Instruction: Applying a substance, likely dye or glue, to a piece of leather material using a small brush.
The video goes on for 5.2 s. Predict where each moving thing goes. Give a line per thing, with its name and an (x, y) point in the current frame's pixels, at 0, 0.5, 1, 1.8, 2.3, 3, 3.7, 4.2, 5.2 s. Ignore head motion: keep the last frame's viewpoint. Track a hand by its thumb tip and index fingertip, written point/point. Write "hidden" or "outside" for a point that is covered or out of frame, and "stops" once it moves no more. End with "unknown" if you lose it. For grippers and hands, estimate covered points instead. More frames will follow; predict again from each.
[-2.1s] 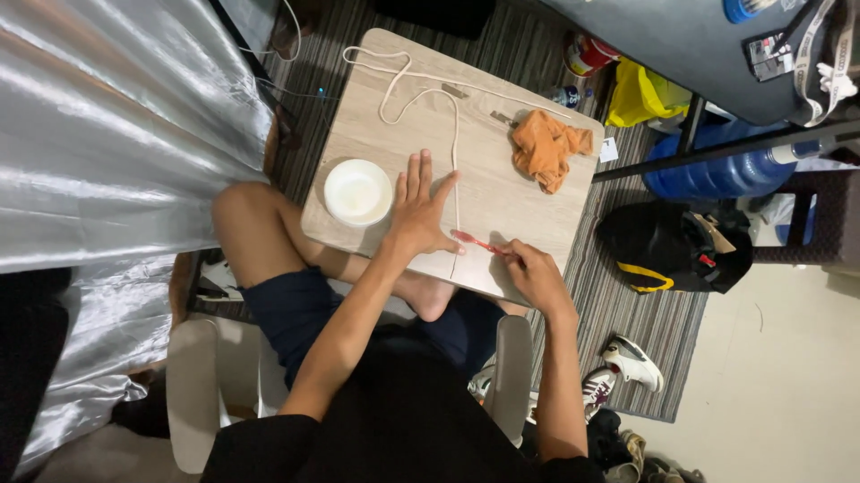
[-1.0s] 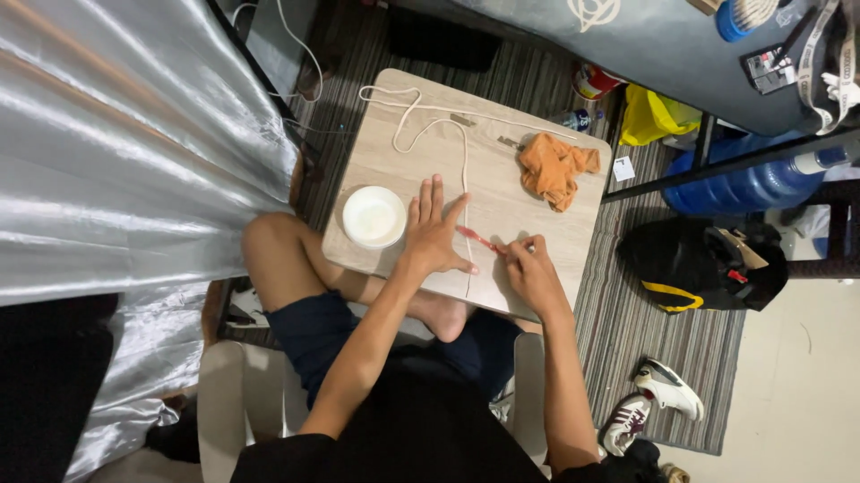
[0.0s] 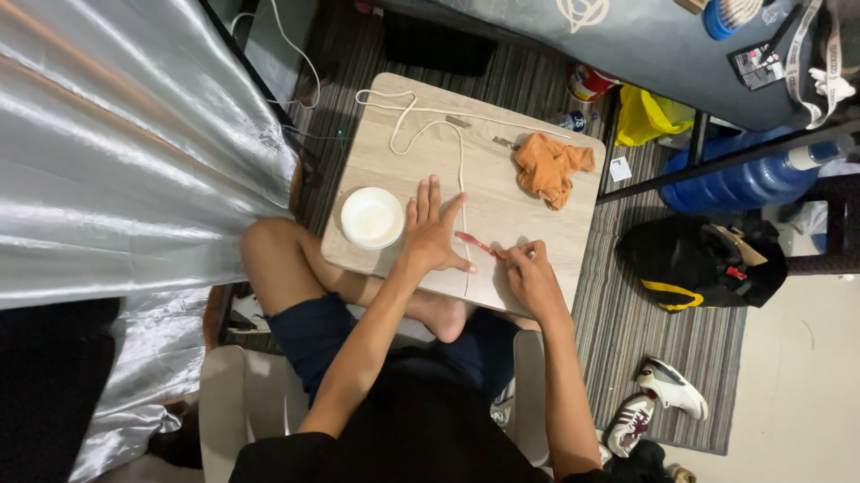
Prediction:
red toothbrush: (488, 248) (485, 244) (486, 231) (483, 241) (483, 234) (487, 235) (487, 235) (488, 246) (489, 249)
right hand: (510, 268)/(506, 264) (508, 264)/(501, 258) (507, 248)/(498, 243) (504, 257)/(496, 254) (504, 253)/(495, 247) (509, 256)/(501, 250) (503, 251)/(500, 244) (504, 261)/(502, 256) (504, 262)/(500, 255)

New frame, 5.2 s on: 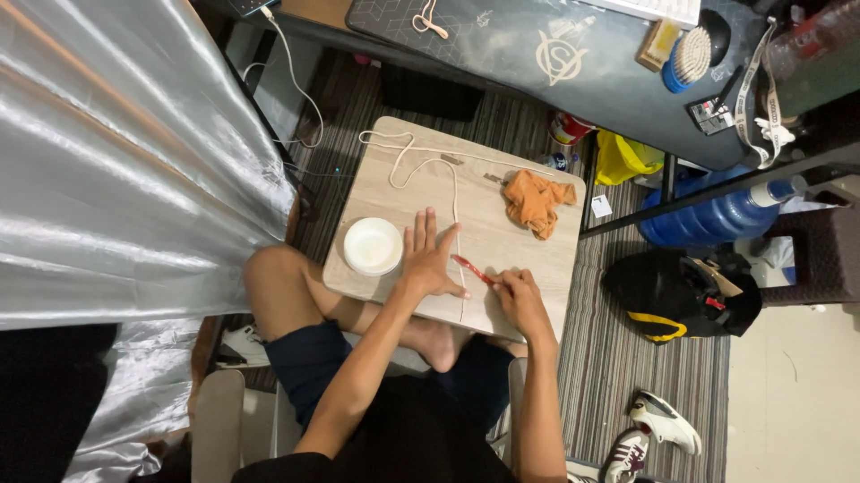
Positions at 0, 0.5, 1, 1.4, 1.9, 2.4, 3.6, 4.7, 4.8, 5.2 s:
red toothbrush: (481, 275) (478, 267) (479, 283) (478, 272) (477, 268) (477, 290) (470, 284) (468, 276) (467, 269) (471, 290)
right hand: (496, 288)/(492, 281) (494, 280)/(490, 275) (497, 296)/(492, 291) (495, 285)/(491, 281) (493, 282)/(489, 278) (491, 304)/(488, 301) (479, 306)/(479, 304) (478, 296)/(478, 293) (476, 289)/(476, 285) (479, 307)/(478, 305)

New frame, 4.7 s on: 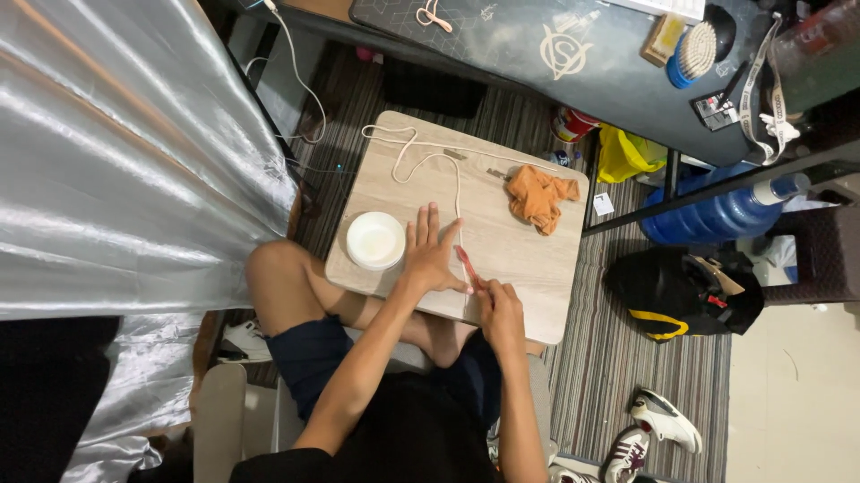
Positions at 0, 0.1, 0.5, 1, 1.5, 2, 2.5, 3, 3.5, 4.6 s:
right hand: (480, 291)/(481, 288) (479, 284)/(479, 280) (482, 302)/(481, 300) (480, 293)/(480, 287) (478, 276)/(478, 271) (477, 293)/(480, 290) (479, 302)/(481, 301) (478, 288)/(479, 284) (477, 284)/(478, 280) (480, 304)/(481, 300)

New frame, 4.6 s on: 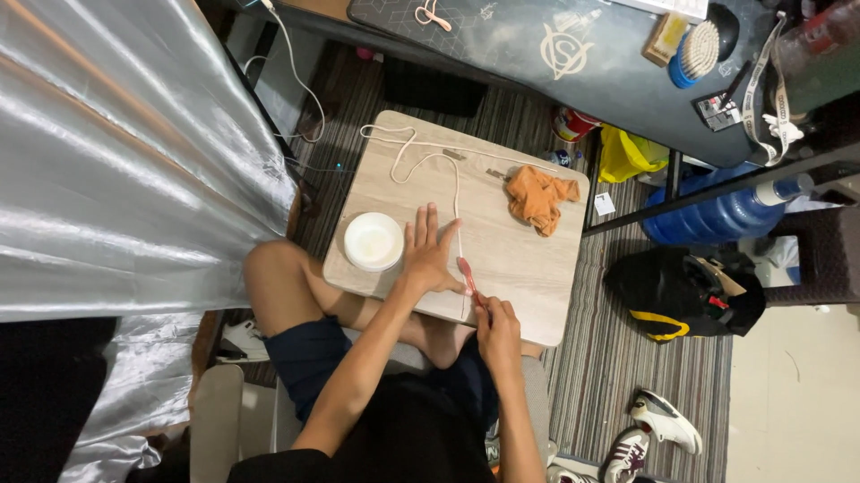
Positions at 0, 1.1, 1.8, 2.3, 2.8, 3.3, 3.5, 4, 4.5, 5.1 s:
red toothbrush: (473, 286) (467, 266) (468, 262) (471, 278) (471, 281) (468, 263) (471, 281) (468, 265) (470, 272) (473, 282)
right hand: (479, 306)/(480, 302) (474, 289)/(474, 284) (475, 284)/(477, 280) (479, 298)/(479, 293) (480, 301)/(480, 298) (475, 285)/(475, 279) (480, 301)/(480, 295) (475, 285)/(475, 281) (482, 291)/(480, 287) (482, 297)/(482, 292)

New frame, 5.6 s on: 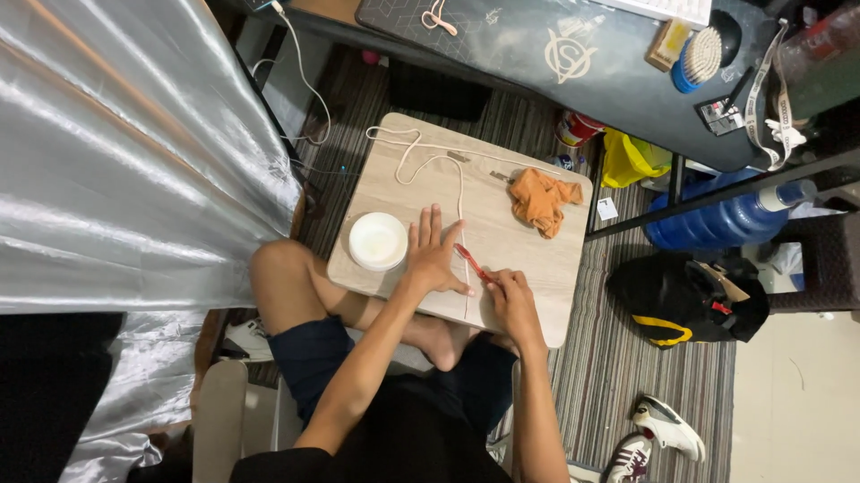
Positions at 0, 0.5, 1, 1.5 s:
right hand: (491, 284)/(486, 276) (491, 295)/(487, 289) (498, 276)/(492, 268) (500, 268)/(492, 256)

